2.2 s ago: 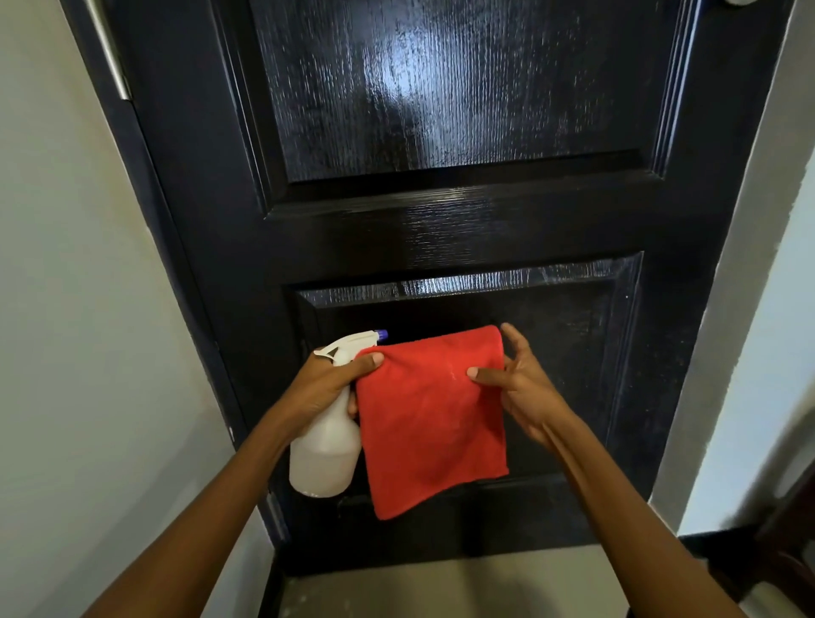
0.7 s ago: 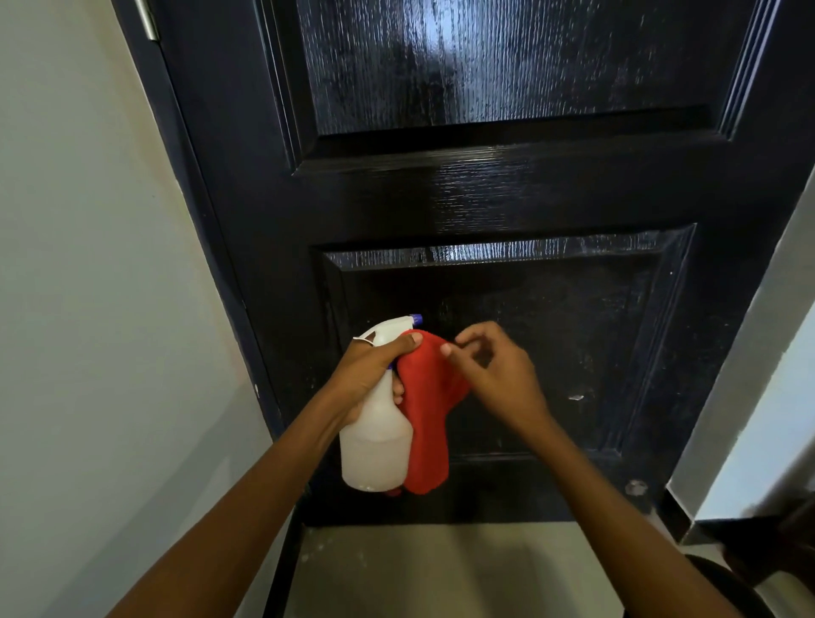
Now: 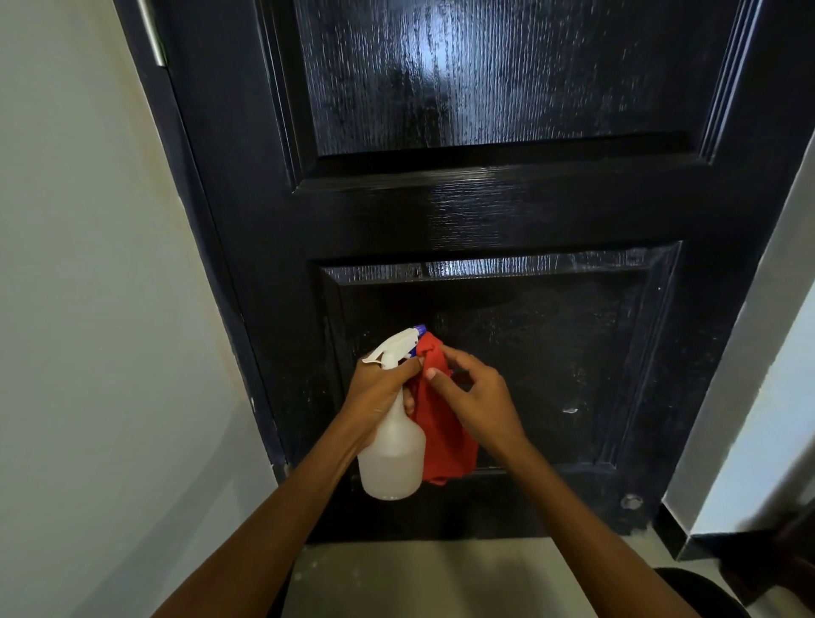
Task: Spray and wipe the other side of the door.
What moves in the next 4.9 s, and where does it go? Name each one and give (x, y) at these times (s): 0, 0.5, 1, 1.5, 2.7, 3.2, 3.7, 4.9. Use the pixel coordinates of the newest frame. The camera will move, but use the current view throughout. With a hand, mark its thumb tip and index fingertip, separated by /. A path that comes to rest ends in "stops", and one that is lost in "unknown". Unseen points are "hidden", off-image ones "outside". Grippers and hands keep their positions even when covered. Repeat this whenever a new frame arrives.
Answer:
red cleaning cloth: (442, 420) (446, 429) (447, 414) (460, 433) (470, 556) (486, 535) (464, 487) (403, 441)
white spray bottle with blue nozzle: (392, 427) (358, 427) (321, 420) (333, 427) (405, 581) (407, 604) (402, 610) (402, 610)
left hand: (420, 361)/(419, 362) (409, 366)/(416, 339) (388, 363)/(396, 339) (373, 361)/(370, 345) (412, 568)/(405, 558) (413, 596)/(402, 580) (452, 464)/(441, 444) (414, 320)/(411, 330)
right hand: (432, 373)/(435, 343) (466, 345)/(452, 328) (499, 374)/(486, 358) (472, 322)/(467, 335) (435, 478)/(443, 484) (444, 478)/(453, 479) (453, 417)/(455, 427) (439, 427)/(444, 400)

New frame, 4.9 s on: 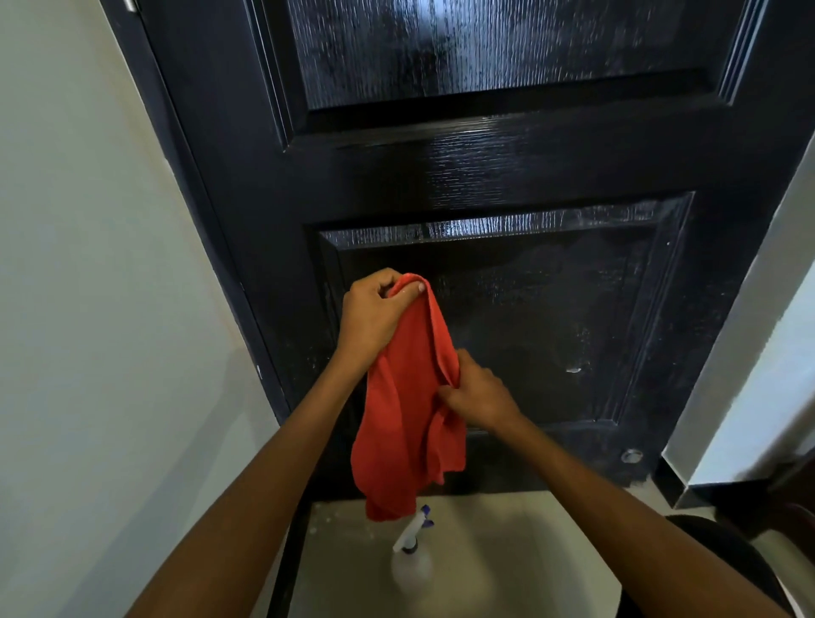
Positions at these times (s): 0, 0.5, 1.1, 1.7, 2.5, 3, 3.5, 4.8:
red cleaning cloth: (407, 401) (411, 396) (440, 403) (447, 407) (421, 372) (445, 421) (423, 418) (391, 340)
left hand: (415, 281)/(412, 291) (317, 280)/(319, 289) (361, 320)/(369, 328) (403, 342)/(408, 313) (376, 290)/(387, 295) (390, 398)/(376, 374) (366, 394)/(366, 365) (328, 333)/(306, 292)
right hand: (443, 387)/(447, 361) (516, 340)/(510, 336) (472, 297)/(467, 314) (457, 313)/(439, 307) (455, 315)/(432, 331) (436, 352)/(431, 334) (432, 349)/(422, 340) (441, 327)/(451, 282)

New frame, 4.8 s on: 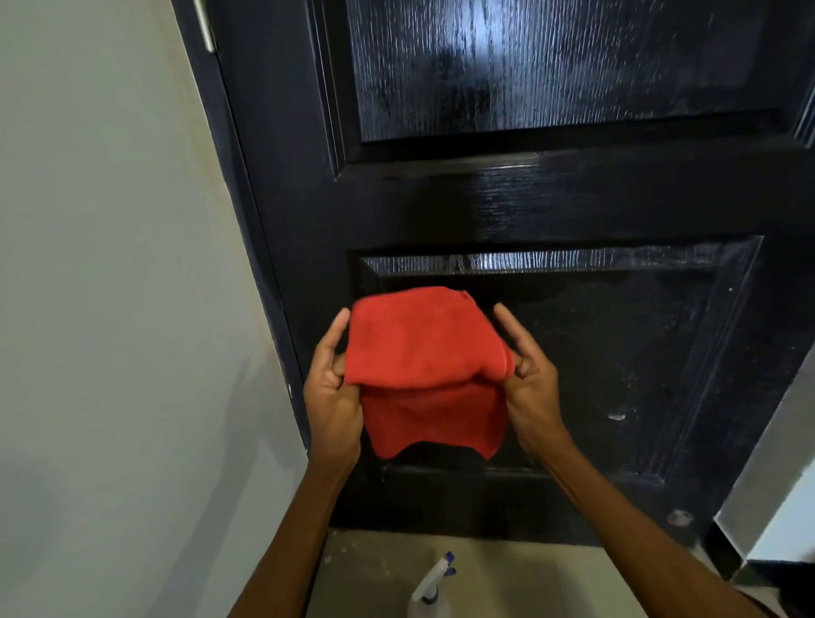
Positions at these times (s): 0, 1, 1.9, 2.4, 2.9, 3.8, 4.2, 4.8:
red cleaning cloth: (428, 372) (435, 438) (420, 405) (428, 410) (432, 426) (436, 413) (449, 427) (450, 392)
left hand: (365, 360)/(346, 318) (371, 372)/(394, 325) (349, 350)/(350, 338) (348, 364)/(355, 353) (383, 394)/(382, 365) (376, 372)/(380, 369) (406, 411)/(400, 390) (387, 379)/(398, 364)
right hand: (480, 361)/(493, 315) (476, 378)/(460, 337) (488, 347)/(469, 320) (485, 347)/(475, 343) (470, 392)/(461, 357) (472, 389)/(467, 358) (482, 364)/(472, 345) (497, 362)/(486, 347)

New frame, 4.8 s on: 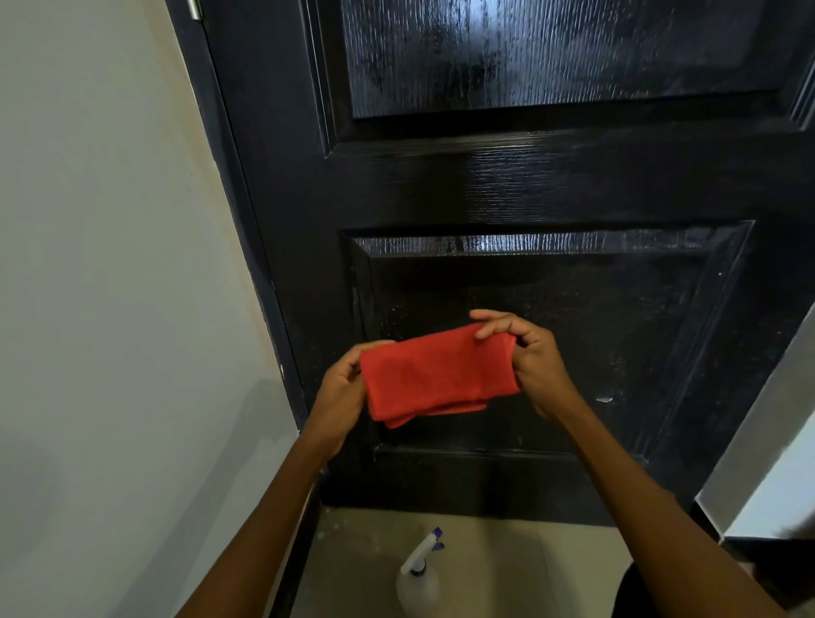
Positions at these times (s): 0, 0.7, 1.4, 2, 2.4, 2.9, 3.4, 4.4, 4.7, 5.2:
red cleaning cloth: (439, 373) (436, 425) (516, 345) (538, 291) (536, 296) (525, 325) (523, 329) (712, 267) (741, 312) (673, 296)
white spray bottle with blue nozzle: (418, 579) (418, 579) (418, 579) (418, 579) (418, 579) (427, 552) (453, 460) (561, 375) (594, 356) (574, 362)
left hand: (378, 361)/(389, 346) (424, 414)/(433, 388) (429, 394)/(426, 378) (409, 444)/(422, 440) (380, 601)/(384, 543) (437, 575)/(424, 552) (448, 453)/(448, 453) (567, 329)/(566, 327) (601, 304)/(595, 312) (559, 305)/(553, 315)
right hand: (487, 345)/(476, 329) (471, 364)/(463, 380) (521, 339)/(526, 327) (524, 324)/(524, 278) (509, 319)/(517, 286) (499, 344)/(507, 315) (501, 349)/(503, 318) (692, 306)/(711, 281) (727, 327)/(752, 313) (645, 317)/(671, 291)

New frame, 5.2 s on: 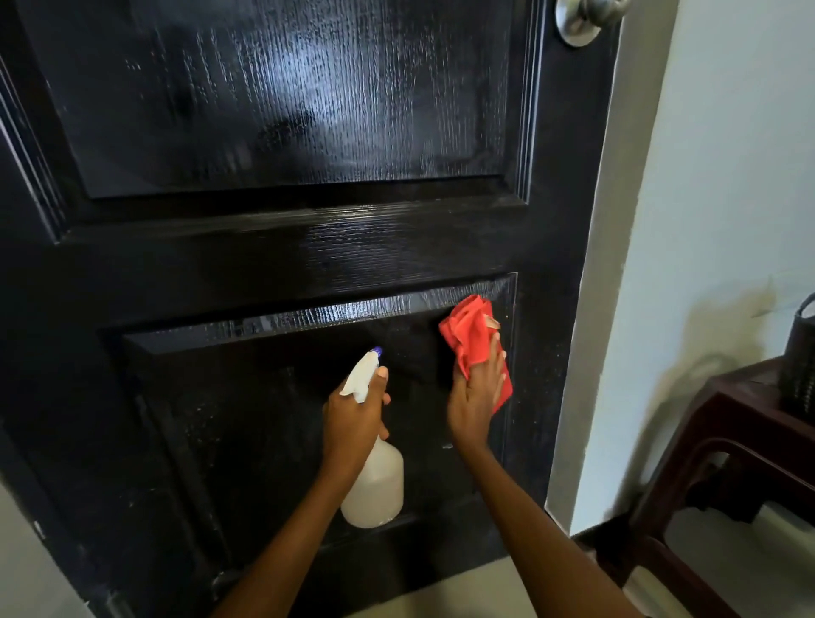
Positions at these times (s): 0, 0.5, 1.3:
red cleaning cloth: (475, 342) (371, 351) (371, 348)
white spray bottle with blue nozzle: (369, 452) (312, 469) (301, 474)
left hand: (376, 372)/(376, 381) (309, 410)/(315, 407) (306, 416)/(312, 412)
right hand: (458, 365)/(473, 337) (349, 370)/(363, 337) (324, 359)/(359, 318)

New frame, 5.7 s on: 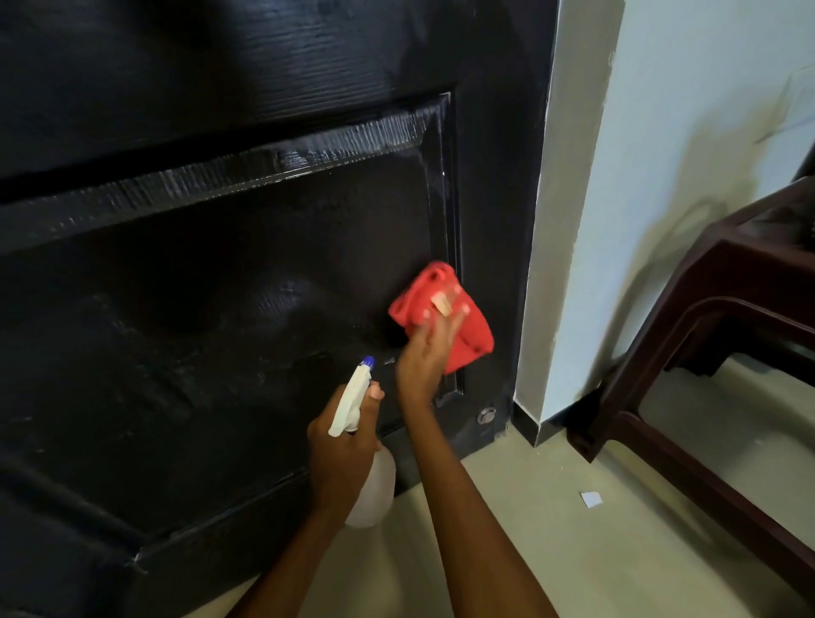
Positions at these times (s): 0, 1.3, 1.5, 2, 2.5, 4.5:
red cleaning cloth: (441, 316) (442, 302) (450, 301) (415, 288) (404, 392) (285, 426)
white spray bottle with blue nozzle: (364, 456) (290, 462) (298, 460) (260, 478) (253, 514) outside
left hand: (378, 387)/(374, 392) (296, 390)/(297, 387) (299, 387)/(307, 387) (265, 393)/(269, 400) (273, 418)/(272, 434) (95, 567)/(98, 545)
right hand: (431, 315)/(437, 295) (398, 300)/(437, 272) (416, 303)/(443, 265) (384, 300)/(395, 263) (400, 386)/(399, 374) (186, 444)/(241, 391)

